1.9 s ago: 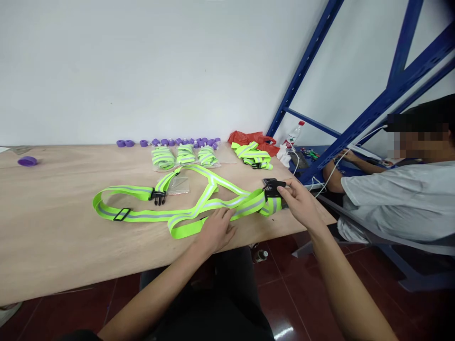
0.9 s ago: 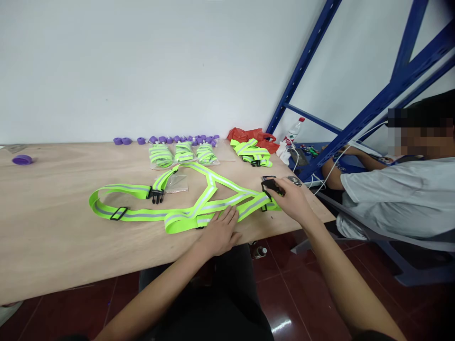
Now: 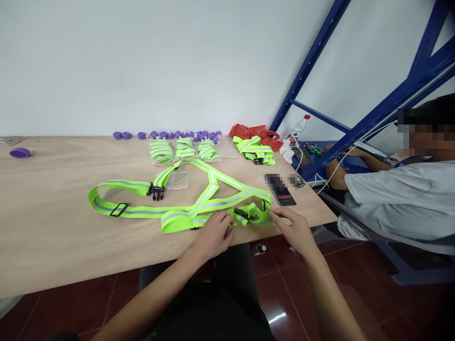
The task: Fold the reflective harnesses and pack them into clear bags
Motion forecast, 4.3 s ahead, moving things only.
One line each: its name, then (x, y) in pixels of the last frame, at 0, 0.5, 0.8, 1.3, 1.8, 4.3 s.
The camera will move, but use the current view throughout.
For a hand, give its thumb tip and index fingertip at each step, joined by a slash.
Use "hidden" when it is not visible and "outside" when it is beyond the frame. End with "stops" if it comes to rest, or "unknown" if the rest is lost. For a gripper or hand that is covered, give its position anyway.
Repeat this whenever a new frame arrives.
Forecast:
neon green reflective harness: (201, 201) (201, 201) (201, 201) (203, 199) (199, 199) (184, 161)
left hand: (234, 229)/(235, 227) (245, 227)/(235, 226) (239, 224)/(237, 222) (211, 229)/(220, 222) (150, 224)/(152, 214) unknown
right hand: (271, 212)/(269, 215) (260, 222)/(258, 207) (252, 213)/(249, 196) (260, 198)/(258, 197) (277, 182)/(279, 179) (293, 91)/(311, 103)

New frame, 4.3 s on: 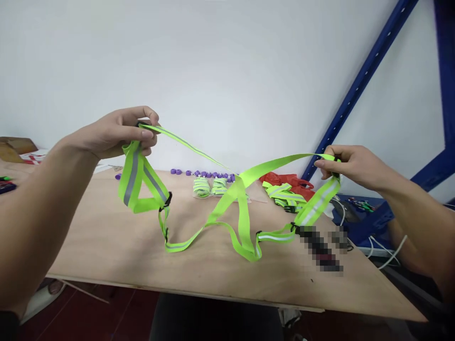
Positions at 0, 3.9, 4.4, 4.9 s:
neon green reflective harness: (231, 197) hidden (210, 214) (210, 214)

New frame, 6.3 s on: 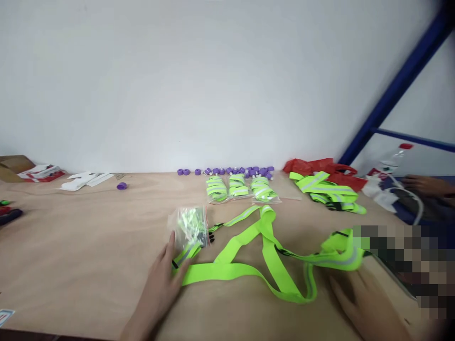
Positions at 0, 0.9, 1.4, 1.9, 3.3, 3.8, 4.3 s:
neon green reflective harness: (263, 251) (250, 247) (246, 247) (242, 241) (238, 228) (236, 230) (244, 233)
empty clear plastic bag: (188, 227) (202, 186) stops
left hand: (186, 257)/(173, 232) (191, 247)/(190, 233) (206, 251)/(207, 231) (245, 229)/(247, 217) (249, 226)/(251, 224) stops

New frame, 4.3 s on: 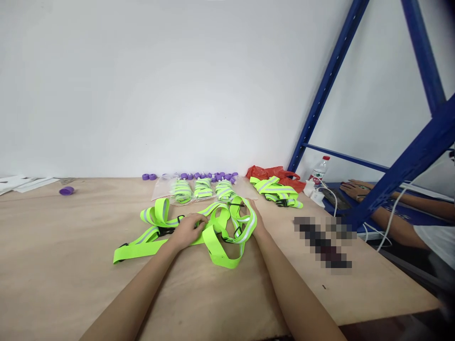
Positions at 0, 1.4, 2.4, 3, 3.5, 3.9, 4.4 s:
neon green reflective harness: (203, 232) (199, 231) (201, 231) (202, 231) (204, 230) (210, 226) (217, 226)
left hand: (206, 222)/(209, 225) (209, 227)/(212, 224) (207, 224)/(210, 224) (206, 225)/(210, 225) (206, 224)/(210, 224) (207, 224)/(209, 216) (207, 232)/(203, 215)

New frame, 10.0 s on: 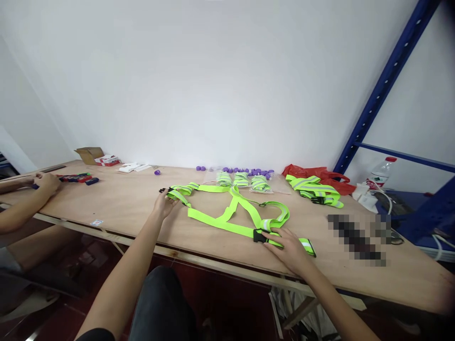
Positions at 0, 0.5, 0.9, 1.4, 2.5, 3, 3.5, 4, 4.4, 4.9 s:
neon green reflective harness: (233, 210) (233, 211) (235, 211) (234, 208) (228, 210) (243, 215) (241, 214) (239, 211) (243, 212) (243, 213)
left hand: (171, 186)/(174, 187) (206, 209)/(206, 205) (190, 224)/(198, 223) (176, 199)/(175, 191) unknown
right hand: (265, 241)/(261, 233) (265, 241)/(262, 233) (265, 241)/(262, 233) (266, 242)/(261, 233) (274, 243)/(271, 234) (275, 243)/(270, 234) (271, 237)/(265, 228) (260, 236)/(254, 227) (259, 238)/(255, 229) (261, 242)/(255, 232)

